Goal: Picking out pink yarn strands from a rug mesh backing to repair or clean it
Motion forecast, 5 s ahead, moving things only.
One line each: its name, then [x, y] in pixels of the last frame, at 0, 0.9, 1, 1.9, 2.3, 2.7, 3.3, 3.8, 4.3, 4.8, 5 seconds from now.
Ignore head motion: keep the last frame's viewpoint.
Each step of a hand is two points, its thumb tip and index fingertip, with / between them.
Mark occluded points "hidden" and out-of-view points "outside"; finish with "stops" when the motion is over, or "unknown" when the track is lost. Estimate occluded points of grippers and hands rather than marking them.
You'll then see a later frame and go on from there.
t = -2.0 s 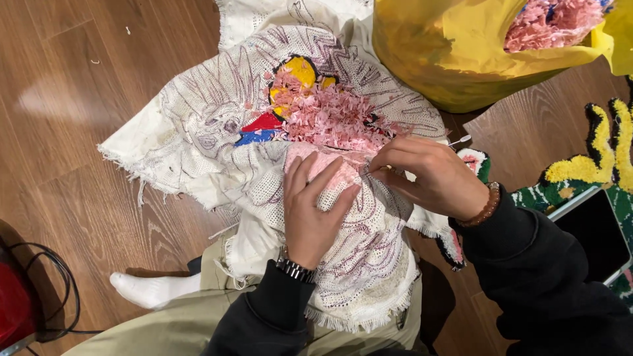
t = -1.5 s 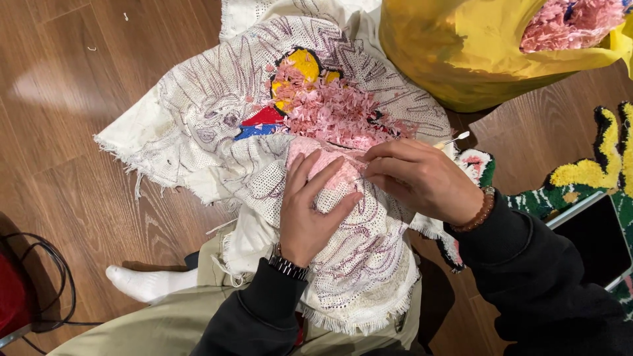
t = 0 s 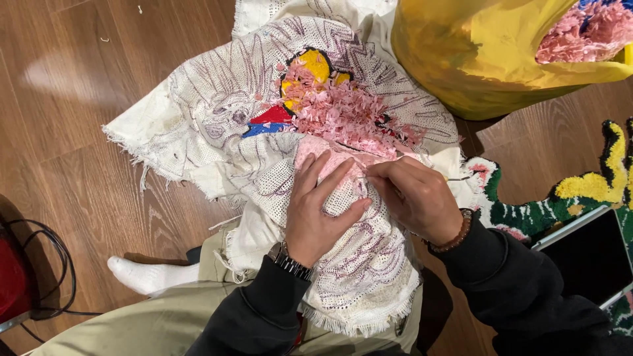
white mesh rug backing with tufted patches: [299, 148] [298, 149] [299, 149] [294, 150] [296, 151] [295, 149] [291, 148] [296, 151] [293, 151] [299, 159] [304, 161]
thin metal picking tool: [415, 178] [411, 181] [412, 182] [411, 181] [402, 193] [407, 178] [404, 191] [407, 199] [417, 177] [427, 178] [428, 194]
left hand: [369, 204]/[351, 160] [368, 203]/[353, 160] [369, 204]/[353, 160] [368, 205]/[352, 160] [369, 203]/[353, 162] [369, 204]/[356, 169] [364, 207]/[353, 165] [367, 208]/[362, 168] [369, 187]/[365, 184] [382, 203]/[340, 156] [381, 202]/[345, 151]
right hand: [376, 177]/[369, 175] [376, 177]/[370, 175] [378, 178]/[372, 177] [374, 180]/[367, 176] [371, 180]/[370, 175] [389, 149]/[388, 147] [365, 192]/[368, 180] [372, 195]/[367, 186] [387, 191]/[379, 163] [391, 176]/[389, 173] [388, 195]/[386, 185]

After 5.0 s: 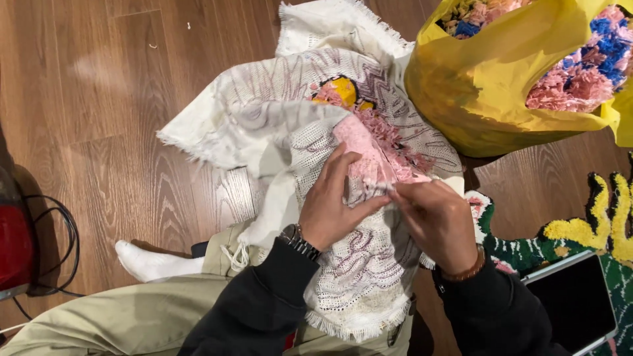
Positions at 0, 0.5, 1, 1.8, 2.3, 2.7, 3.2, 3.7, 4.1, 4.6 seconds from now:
white mesh rug backing with tufted patches: [324, 158] [316, 165] [315, 163] [314, 158] stops
thin metal picking tool: [427, 203] [416, 189] [424, 181] [407, 187] [412, 189] [414, 183] [404, 188] [404, 188] [399, 180] [411, 184]
left hand: [388, 201]/[360, 156] [379, 214]/[353, 167] [380, 215]/[342, 165] [377, 215]/[344, 162] [374, 214]/[342, 162] [374, 214]/[342, 162] [372, 210]/[343, 162] [377, 217]/[347, 165] stops
right hand: [392, 200]/[392, 191] [386, 187]/[383, 181] [384, 189]/[378, 186] [380, 178]/[378, 175] [379, 188]/[376, 186] [376, 185]/[373, 184] [375, 181]/[373, 181] [371, 193]/[369, 180] [376, 189]/[377, 187] [375, 187]/[384, 196]

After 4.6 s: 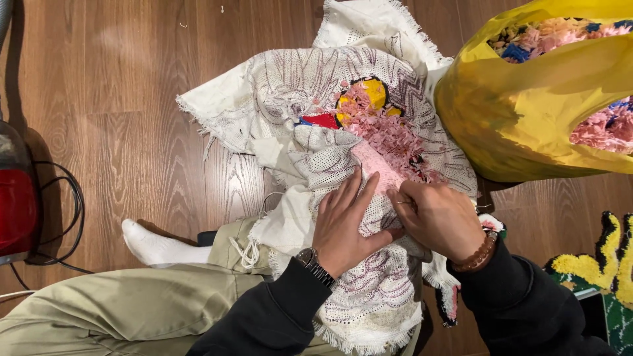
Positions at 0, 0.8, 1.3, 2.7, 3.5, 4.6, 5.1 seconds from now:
thin metal picking tool: [441, 205] [448, 227] [447, 185] [447, 192] [433, 213] [437, 214] [432, 218]
left hand: [398, 233]/[376, 172] [403, 240]/[383, 179] [403, 236]/[407, 197] [404, 217]/[371, 168] [397, 215]/[372, 172] [401, 221]/[374, 174] [402, 218]/[375, 174]
right hand: [402, 202]/[410, 213] [422, 209]/[430, 222] [421, 181]/[435, 148] [414, 203]/[403, 200] [405, 205]/[400, 200] [411, 205]/[403, 204] [408, 205]/[399, 199]

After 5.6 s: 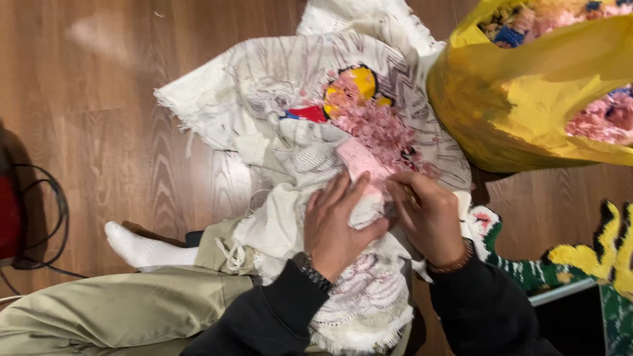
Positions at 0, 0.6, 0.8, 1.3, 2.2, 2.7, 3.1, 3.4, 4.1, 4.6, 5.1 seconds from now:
thin metal picking tool: [419, 202] [430, 209] [444, 210] [425, 216] [445, 202] [438, 207] [448, 207] [436, 188] [429, 192] [423, 191] [438, 203]
left hand: [386, 224]/[365, 174] [395, 221]/[366, 172] [395, 223]/[366, 173] [391, 221]/[367, 173] [395, 222]/[366, 171] [392, 220]/[364, 168] [385, 219]/[363, 167] [393, 218]/[363, 166] [394, 219]/[362, 169] [396, 220]/[366, 171] [395, 223]/[377, 190]
right hand: [391, 187]/[391, 181] [407, 205]/[399, 196] [405, 208]/[398, 201] [401, 207]/[395, 198] [412, 189]/[410, 184] [404, 204]/[397, 197] [406, 207]/[401, 202] [407, 199]/[398, 193] [400, 196]/[387, 194] [398, 183]/[390, 180] [410, 200]/[409, 189]

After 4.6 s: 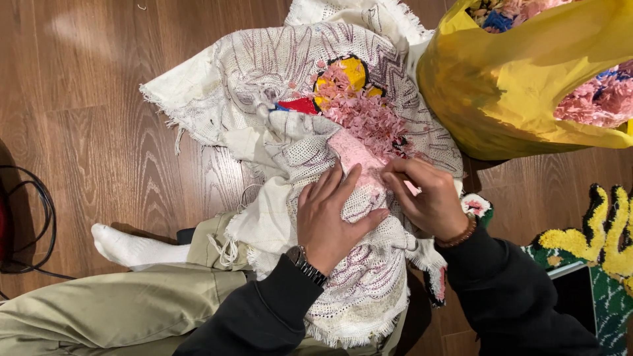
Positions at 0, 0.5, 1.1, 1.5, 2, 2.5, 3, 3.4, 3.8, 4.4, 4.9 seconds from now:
thin metal picking tool: [415, 184] [430, 196] [446, 212] [435, 218] [425, 224] [439, 229] [431, 206] [419, 209] [415, 207] stops
left hand: [389, 214]/[358, 165] [387, 216]/[369, 183] [378, 219]/[374, 219] [380, 222]/[370, 220] [378, 221]/[372, 219] [378, 223]/[375, 223] [383, 222]/[381, 206] [382, 222]/[380, 209] stops
right hand: [390, 176]/[382, 174] [403, 193]/[401, 182] [398, 204]/[397, 200] [394, 201]/[396, 210] [394, 201]/[392, 200] [393, 208]/[396, 205] [414, 186]/[408, 171] [399, 207]/[394, 201] [394, 204]/[389, 199] stops

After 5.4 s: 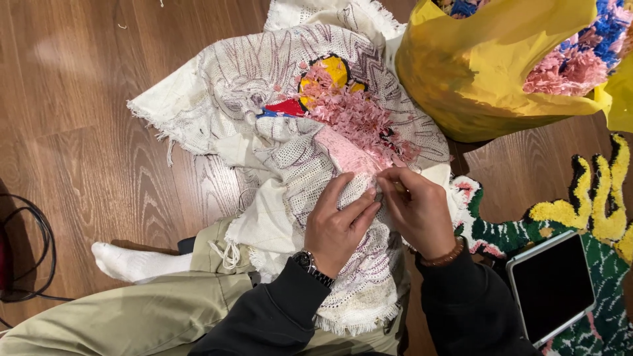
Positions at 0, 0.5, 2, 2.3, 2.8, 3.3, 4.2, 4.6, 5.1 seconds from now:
thin metal picking tool: [405, 192] [398, 183] [423, 175] [419, 171] [410, 170] [412, 174] [421, 180] [420, 183] [417, 190]
left hand: [376, 207]/[371, 198] [370, 208]/[368, 201] [359, 183]/[358, 185] [361, 183]/[360, 183] [375, 196]/[353, 161] [373, 194]/[353, 163] [374, 198]/[354, 167] [371, 196]/[354, 168] [370, 192]/[355, 168]
right hand: [382, 185]/[380, 180] [370, 177]/[369, 171] [386, 180]/[380, 177] [383, 178]/[378, 177] [377, 174]/[375, 171] [376, 175]/[373, 171] [384, 179]/[376, 174] [381, 178]/[376, 171] [380, 173]/[376, 170]

